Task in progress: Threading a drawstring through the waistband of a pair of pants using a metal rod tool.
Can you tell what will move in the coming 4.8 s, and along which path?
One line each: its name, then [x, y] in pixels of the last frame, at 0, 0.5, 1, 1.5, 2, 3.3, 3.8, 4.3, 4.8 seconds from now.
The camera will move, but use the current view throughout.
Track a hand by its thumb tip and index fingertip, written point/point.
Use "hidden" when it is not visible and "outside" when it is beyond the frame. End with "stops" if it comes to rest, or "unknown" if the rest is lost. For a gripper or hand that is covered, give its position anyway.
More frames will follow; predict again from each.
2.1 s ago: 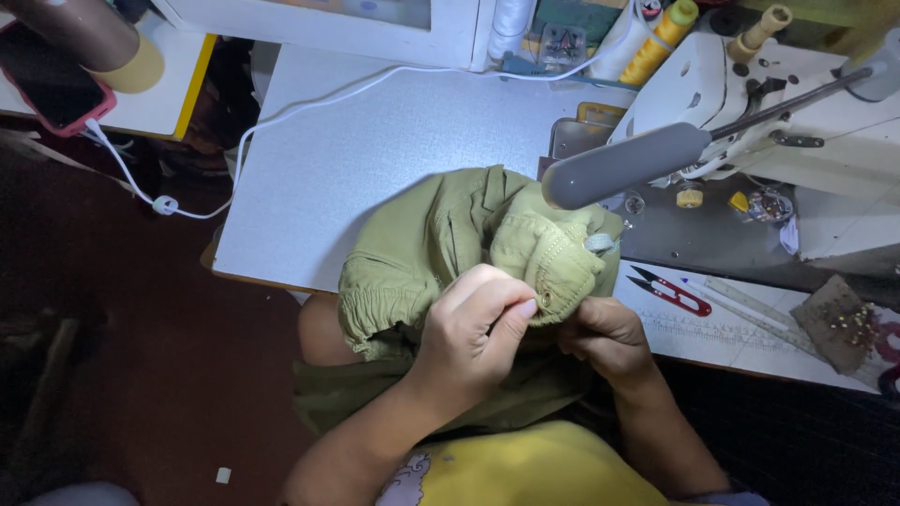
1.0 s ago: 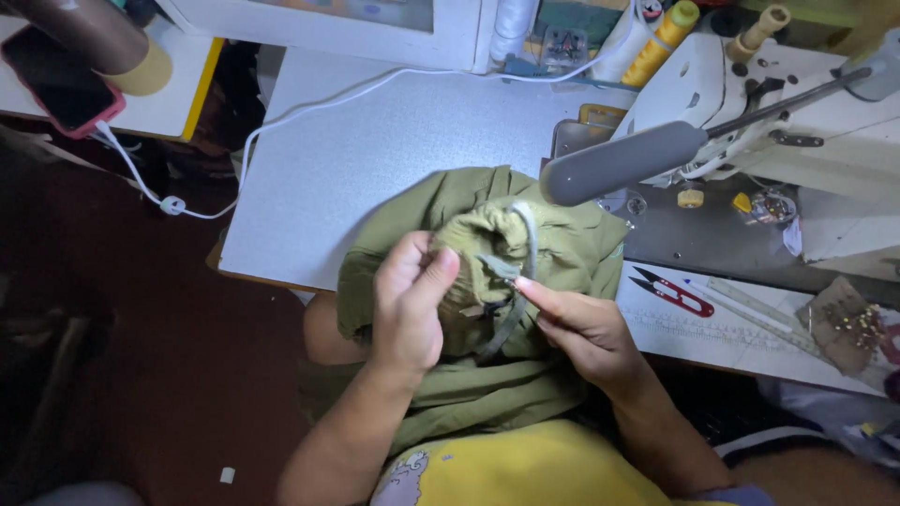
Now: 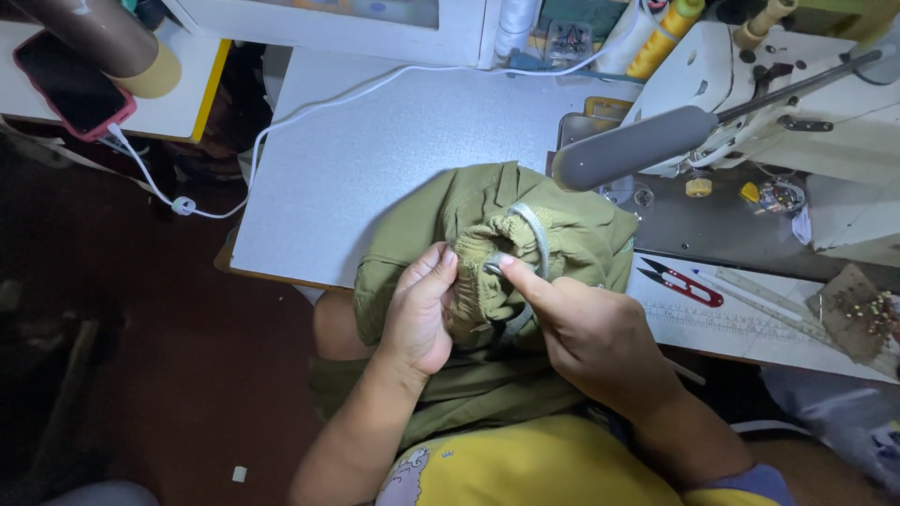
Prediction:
long thin metal rod: [596, 323] [612, 323] [597, 323] hidden hidden [584, 292] [588, 309] [589, 306] [602, 313]
gray drawstring: [541, 249] [547, 250] [546, 249] [549, 239] [555, 236] [531, 217] [511, 217] [514, 220] [521, 227]
left hand: [453, 253]/[470, 239] [461, 262]/[476, 260] [461, 262]/[474, 260] [491, 278]/[484, 274] [491, 268]/[487, 259] [464, 246]/[469, 244] [435, 236]/[439, 227] [439, 243]/[444, 238] [448, 244]/[451, 238]
right hand: [549, 306]/[507, 262] [554, 313]/[506, 270] [534, 299]/[496, 270] [531, 295]/[503, 278] [532, 293]/[509, 291] [519, 258]/[499, 231] [541, 284]/[496, 241] [530, 282]/[488, 246] [543, 290]/[504, 256]

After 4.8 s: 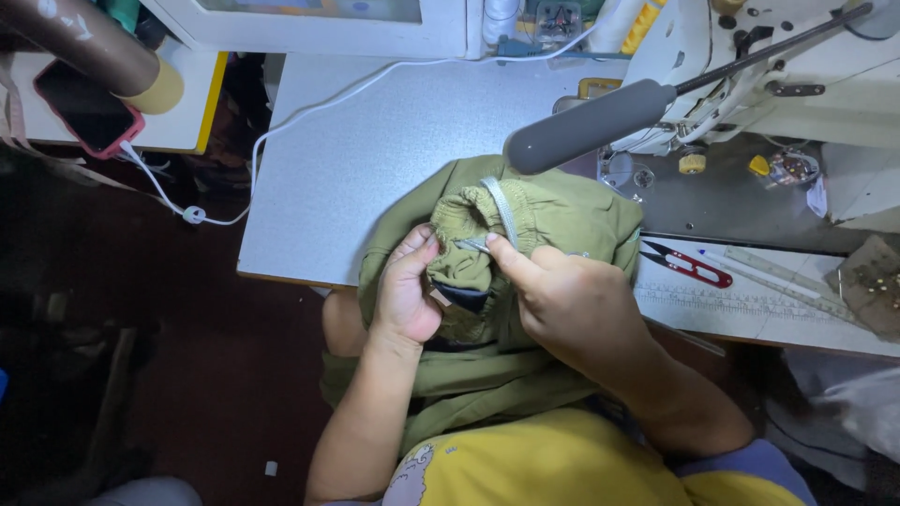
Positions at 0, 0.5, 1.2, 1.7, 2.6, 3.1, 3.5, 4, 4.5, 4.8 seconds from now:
long thin metal rod: [591, 297] [587, 290] [600, 300] [594, 295] [578, 280] [577, 251] [568, 235] [564, 241] [463, 218] [471, 216]
gray drawstring: [505, 214] [504, 212] [499, 216] [502, 219] [498, 208] [496, 202] [487, 185] [485, 190] [489, 303] [489, 303]
left hand: [439, 236]/[442, 229] [440, 236]/[441, 230] [438, 237]/[439, 230] [439, 241]/[445, 232] [444, 238]/[450, 231] [437, 221]/[450, 217] [416, 194]/[437, 198] [431, 204]/[433, 204] [460, 221]/[454, 218] [470, 223]/[465, 224]
right hand: [531, 276]/[489, 244] [529, 270]/[482, 239] [543, 288]/[488, 251] [534, 277]/[488, 249] [516, 264]/[476, 221] [509, 244]/[476, 211] [495, 217]/[452, 194] [486, 226]/[454, 213] [491, 217]/[476, 202] [499, 216]/[486, 201]

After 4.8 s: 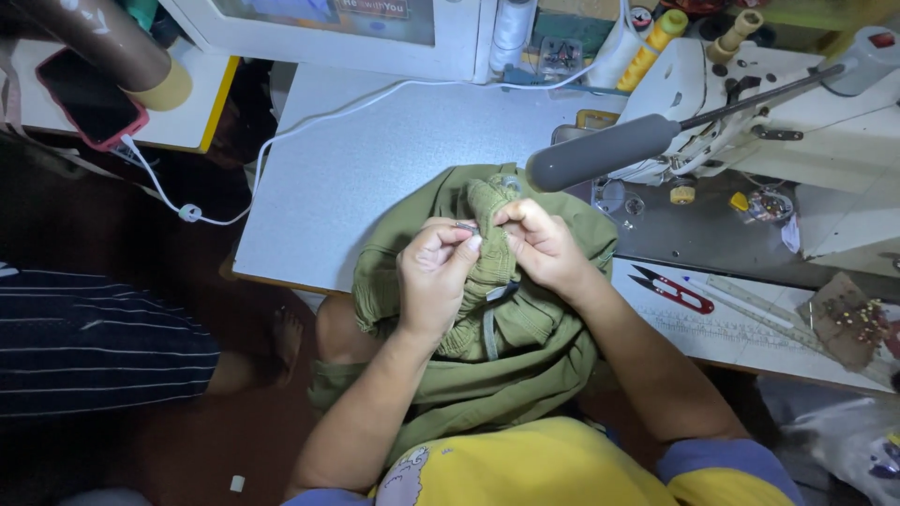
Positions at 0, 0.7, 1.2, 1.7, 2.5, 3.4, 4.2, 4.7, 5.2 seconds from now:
olive green pants: [485, 277] [484, 280] [491, 282] [496, 276] [484, 290] [479, 290] [479, 298] [474, 293] [480, 260]
long thin metal rod: [475, 231] [543, 264] [579, 290] [536, 282] [514, 280] [519, 242] [509, 267] [504, 276] hidden
gray drawstring: [489, 316] [483, 322] [485, 341] [533, 218] [513, 215] [474, 338] [472, 337] [503, 225] [545, 215]
left hand: [476, 237]/[470, 238] [460, 234]/[463, 242] [464, 254]/[470, 263] [486, 279]/[490, 275] [469, 271]/[469, 275] [450, 253]/[457, 245] [464, 277]/[466, 270] [449, 266]/[451, 271] [504, 279]/[512, 282]
right hand: [502, 233]/[491, 217] [509, 254]/[491, 228] [539, 290]/[531, 261] [507, 273]/[506, 222] [487, 273]/[494, 232] [501, 243]/[485, 217] [491, 272]/[504, 271] [492, 279]/[494, 276] [658, 340]/[643, 330]

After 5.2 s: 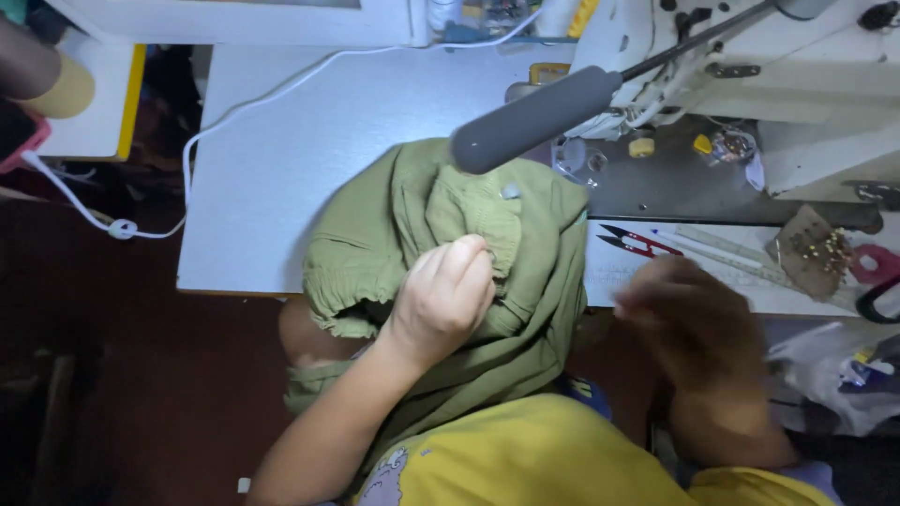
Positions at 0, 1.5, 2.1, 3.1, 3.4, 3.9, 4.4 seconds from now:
olive green pants: [447, 246] [462, 251] [466, 262] [473, 288] [475, 297] [476, 285] [472, 279]
long thin metal rod: hidden [591, 357] [541, 286] [517, 295] [509, 296] [510, 281] [547, 279]
gray drawstring: [510, 191] [538, 193] [530, 186] [459, 318] [462, 323] [463, 311] [460, 308]
left hand: [474, 264]/[484, 266] [527, 285]/[515, 259] [512, 256]/[508, 250] [476, 246]/[480, 241] [486, 250]/[481, 253] [482, 230]/[475, 230] [465, 220]/[471, 224]
right hand: [638, 312]/[622, 303] [525, 278]/[527, 277] [524, 257]/[549, 236] [500, 253]/[513, 238] [494, 255]/[509, 246] [493, 246]/[506, 215] [526, 224]/[520, 208]

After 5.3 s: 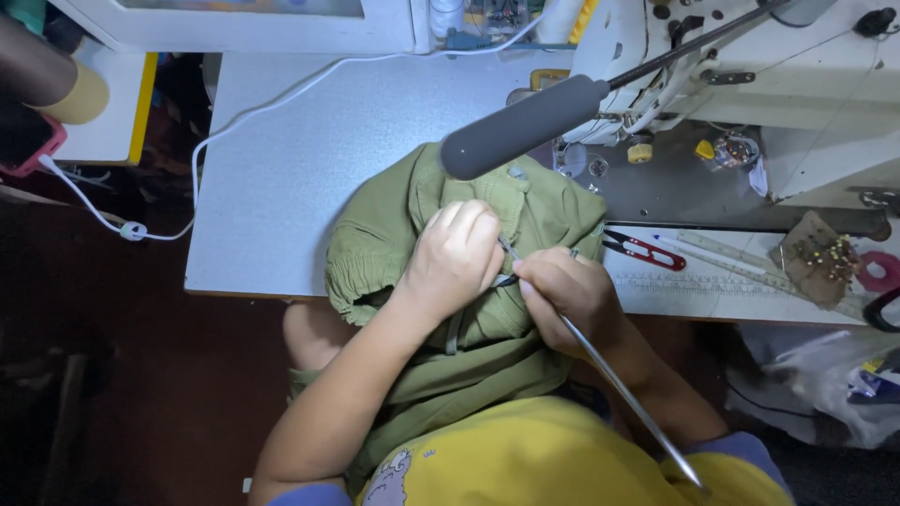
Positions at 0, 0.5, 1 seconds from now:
long thin metal rod: [602, 365] [604, 336] [553, 264]
gray drawstring: [456, 323] [455, 323] [466, 297]
left hand: [495, 234]/[488, 236] [485, 227]/[480, 231] [467, 243]/[464, 235]
right hand: [517, 277]/[511, 277] [518, 253]/[511, 259] [489, 212]/[473, 194]

